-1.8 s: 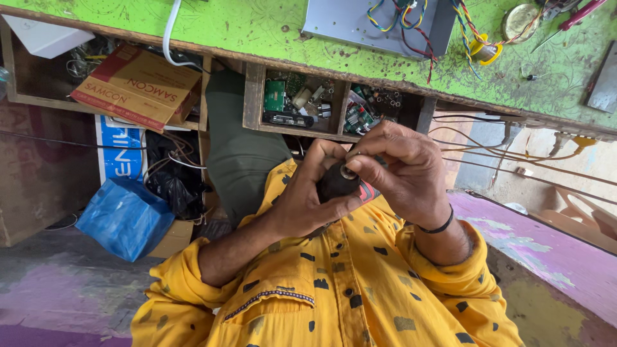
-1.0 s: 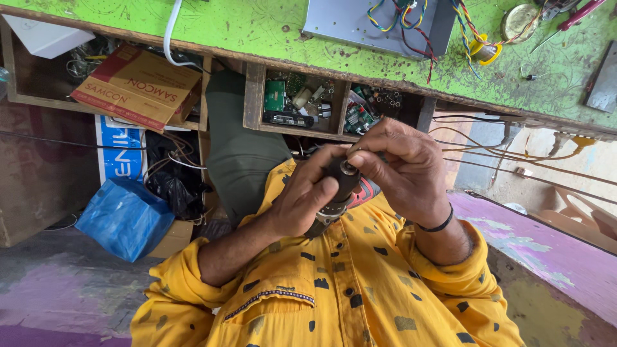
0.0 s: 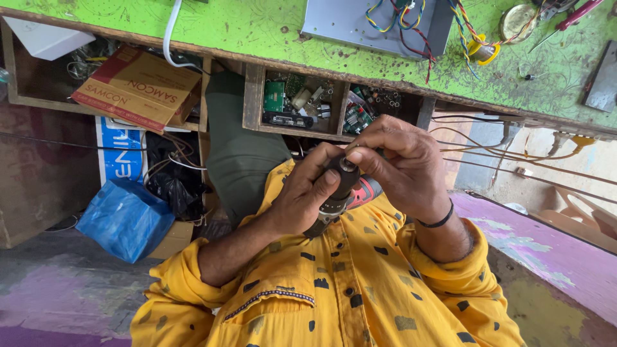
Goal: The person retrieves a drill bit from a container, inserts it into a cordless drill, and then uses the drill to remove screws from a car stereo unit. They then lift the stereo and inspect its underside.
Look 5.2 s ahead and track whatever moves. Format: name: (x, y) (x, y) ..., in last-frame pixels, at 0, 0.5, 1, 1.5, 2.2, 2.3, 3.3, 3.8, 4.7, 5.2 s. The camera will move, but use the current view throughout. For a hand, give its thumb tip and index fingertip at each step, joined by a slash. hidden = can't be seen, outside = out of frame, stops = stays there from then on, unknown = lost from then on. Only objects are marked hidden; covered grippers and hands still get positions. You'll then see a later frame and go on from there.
black and red cordless drill: (336, 197) (331, 193) (328, 200) (329, 200) (329, 197) (328, 201) (344, 188) (342, 200) (342, 201) (342, 185)
thin metal drill bit: (349, 161) (343, 152) (341, 142) (343, 136) (342, 134) (345, 141) (357, 164) stops
left hand: (335, 174)/(352, 165) (320, 180)/(345, 147) (340, 182)/(346, 145) (355, 182)/(349, 138) (351, 174)/(351, 149) (353, 179)/(354, 157) (364, 196)/(355, 165) (357, 189)/(355, 166) (359, 192)/(354, 161) (352, 186)/(347, 153)
right hand: (353, 156)/(353, 152) (347, 145)/(346, 141) (371, 144)/(361, 124) (343, 216)/(338, 180) (344, 218)/(341, 178) (359, 196)/(360, 164) (363, 156)/(363, 150) (362, 156)/(363, 151) (355, 157)/(365, 151) (356, 154)/(364, 147)

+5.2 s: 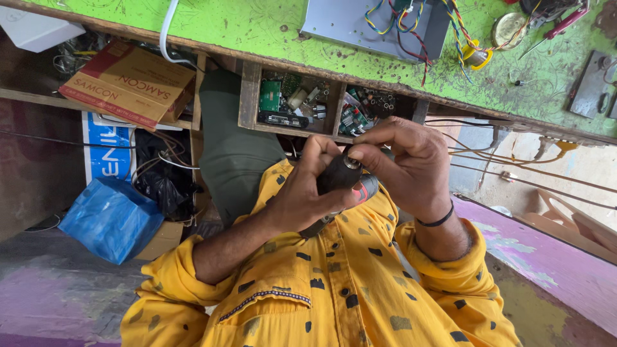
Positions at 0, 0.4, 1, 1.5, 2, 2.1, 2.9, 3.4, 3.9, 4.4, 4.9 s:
black and red cordless drill: (337, 185) (337, 185) (331, 188) (312, 196) (316, 195) (317, 194) (339, 192) stops
thin metal drill bit: (353, 159) (352, 159) (345, 149) (319, 128) (324, 127) (329, 130) (353, 168) stops
left hand: (349, 185)/(343, 153) (340, 182)/(346, 156) (353, 191)/(344, 144) (335, 179)/(325, 137) (335, 168)/(338, 141) (333, 167)/(345, 147) (351, 195)/(352, 170) (351, 198)/(350, 174) (352, 195)/(352, 169) (357, 199)/(348, 169) (351, 196)/(353, 170)
right hand: (353, 154)/(360, 146) (351, 154)/(360, 147) (377, 145)/(378, 119) (341, 221)/(337, 176) (339, 219)/(339, 169) (352, 208)/(351, 162) (361, 158)/(355, 157) (362, 161)/(354, 161) (361, 159)/(356, 158) stops

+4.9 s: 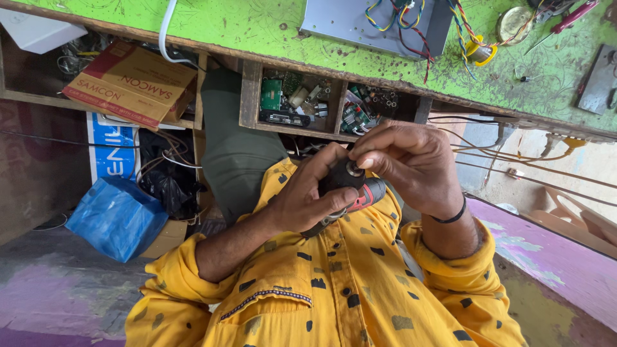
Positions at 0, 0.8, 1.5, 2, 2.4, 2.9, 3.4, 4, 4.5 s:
black and red cordless drill: (341, 189) (340, 203) (337, 202) (316, 187) (312, 183) (314, 184) (314, 184) (320, 199) (329, 233)
thin metal drill bit: (356, 166) (354, 165) (353, 161) (326, 120) (318, 111) (321, 114) (319, 114) (337, 139) (369, 106)
left hand: (353, 195)/(355, 169) (348, 183)/(356, 168) (348, 184)/(347, 161) (309, 145)/(328, 136) (296, 140)/(321, 124) (300, 139)/(323, 125) (299, 140)/(322, 128) (342, 191)/(349, 166) (390, 201)/(381, 182)
right hand: (364, 160)/(360, 156) (359, 162)/(360, 158) (356, 154)/(360, 154) (347, 211)/(344, 158) (337, 213)/(337, 170) (339, 215)/(337, 172) (338, 215)/(337, 170) (367, 177)/(367, 151) (378, 170)/(386, 161)

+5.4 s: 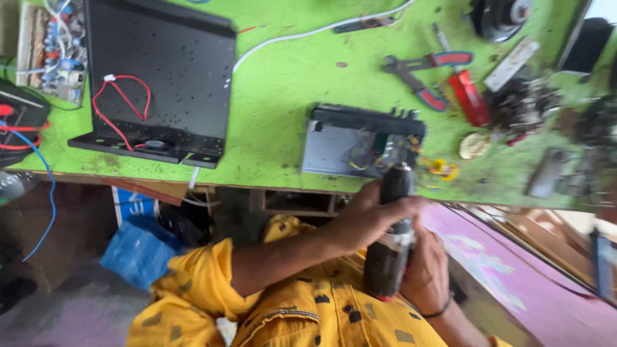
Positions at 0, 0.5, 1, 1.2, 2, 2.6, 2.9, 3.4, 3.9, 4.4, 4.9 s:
black and red cordless drill: (390, 239) (405, 244) (416, 228) (403, 207) (403, 188) (398, 187) (397, 187) (411, 179) (413, 167) stops
thin metal drill bit: (402, 156) (375, 147) hidden hidden hidden hidden hidden (344, 117) (340, 110) (336, 111) (334, 110)
grey metal car stereo with coloured wires: (361, 143) (360, 132) (362, 123) (363, 118) (366, 103) stops
left hand: (425, 206)/(417, 206) (326, 114)/(320, 82) (324, 162)/(321, 168) (356, 171)/(367, 180) (361, 164)/(370, 168) (358, 165)/(370, 167) (356, 167)/(369, 167) (386, 131)/(399, 148) (383, 119)/(399, 137) (374, 110)/(395, 132) (372, 113)/(391, 132)
right hand: (392, 256)/(412, 227) (409, 276)/(415, 249) (387, 273)/(389, 237) (385, 261)/(391, 248) (385, 244)/(383, 218) (382, 241)/(381, 215) (384, 241)/(383, 217) (400, 235)/(401, 225) (411, 229)/(400, 183) (419, 230)/(407, 193) (416, 231)/(395, 185)

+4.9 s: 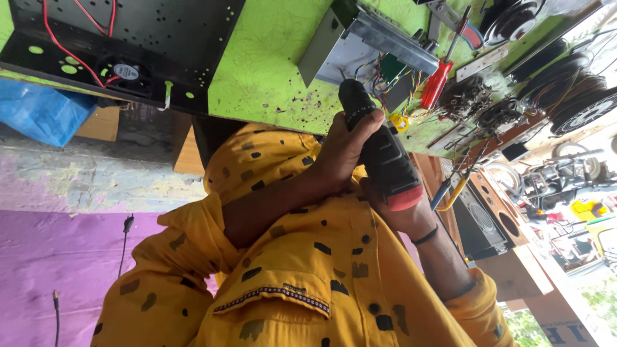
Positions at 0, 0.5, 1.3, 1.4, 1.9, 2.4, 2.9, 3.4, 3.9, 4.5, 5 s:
black and red cordless drill: (384, 152) (388, 155) (390, 152) (389, 151) (391, 152) (391, 152) (389, 152) (390, 155) (386, 163) (384, 161) (377, 164)
thin metal drill bit: (342, 74) (344, 78) (341, 75) (340, 74) (340, 72) (342, 73) (342, 72) (342, 79) (338, 89) stops
left hand: (377, 113)/(380, 119) (368, 89)/(372, 96) (373, 86)/(374, 99) (373, 83)/(372, 97) (380, 91)/(379, 102) (380, 94)/(379, 103) (379, 93)/(375, 103) (379, 99)/(363, 91) (376, 107)/(364, 110) (373, 106)/(359, 103) (365, 112)/(356, 103)
right hand: (366, 185)/(365, 153) (372, 193)/(372, 169) (369, 191)/(374, 158) (368, 189)/(376, 151) (373, 176)/(366, 140) (371, 168)/(364, 132) (372, 175)/(366, 139) (375, 181)/(373, 146) (372, 190)/(372, 160) (366, 186)/(367, 164) (374, 201)/(377, 187)

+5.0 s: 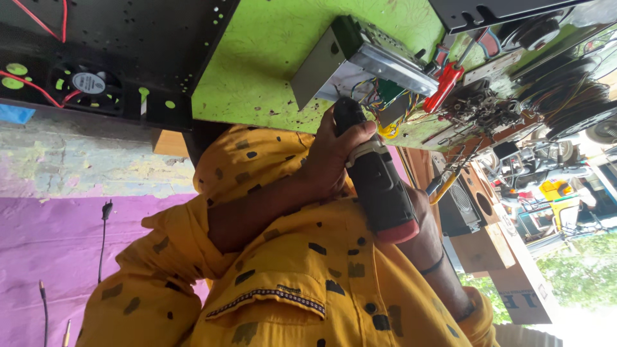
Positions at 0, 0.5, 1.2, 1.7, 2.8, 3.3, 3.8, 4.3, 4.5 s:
right hand: (370, 210)/(373, 195) (377, 208)/(376, 199) (371, 213)/(372, 197) (363, 202)/(363, 184) (369, 209)/(368, 185) (367, 202)/(365, 177) (366, 198)/(364, 173) (360, 207)/(360, 181) (362, 206)/(371, 170)

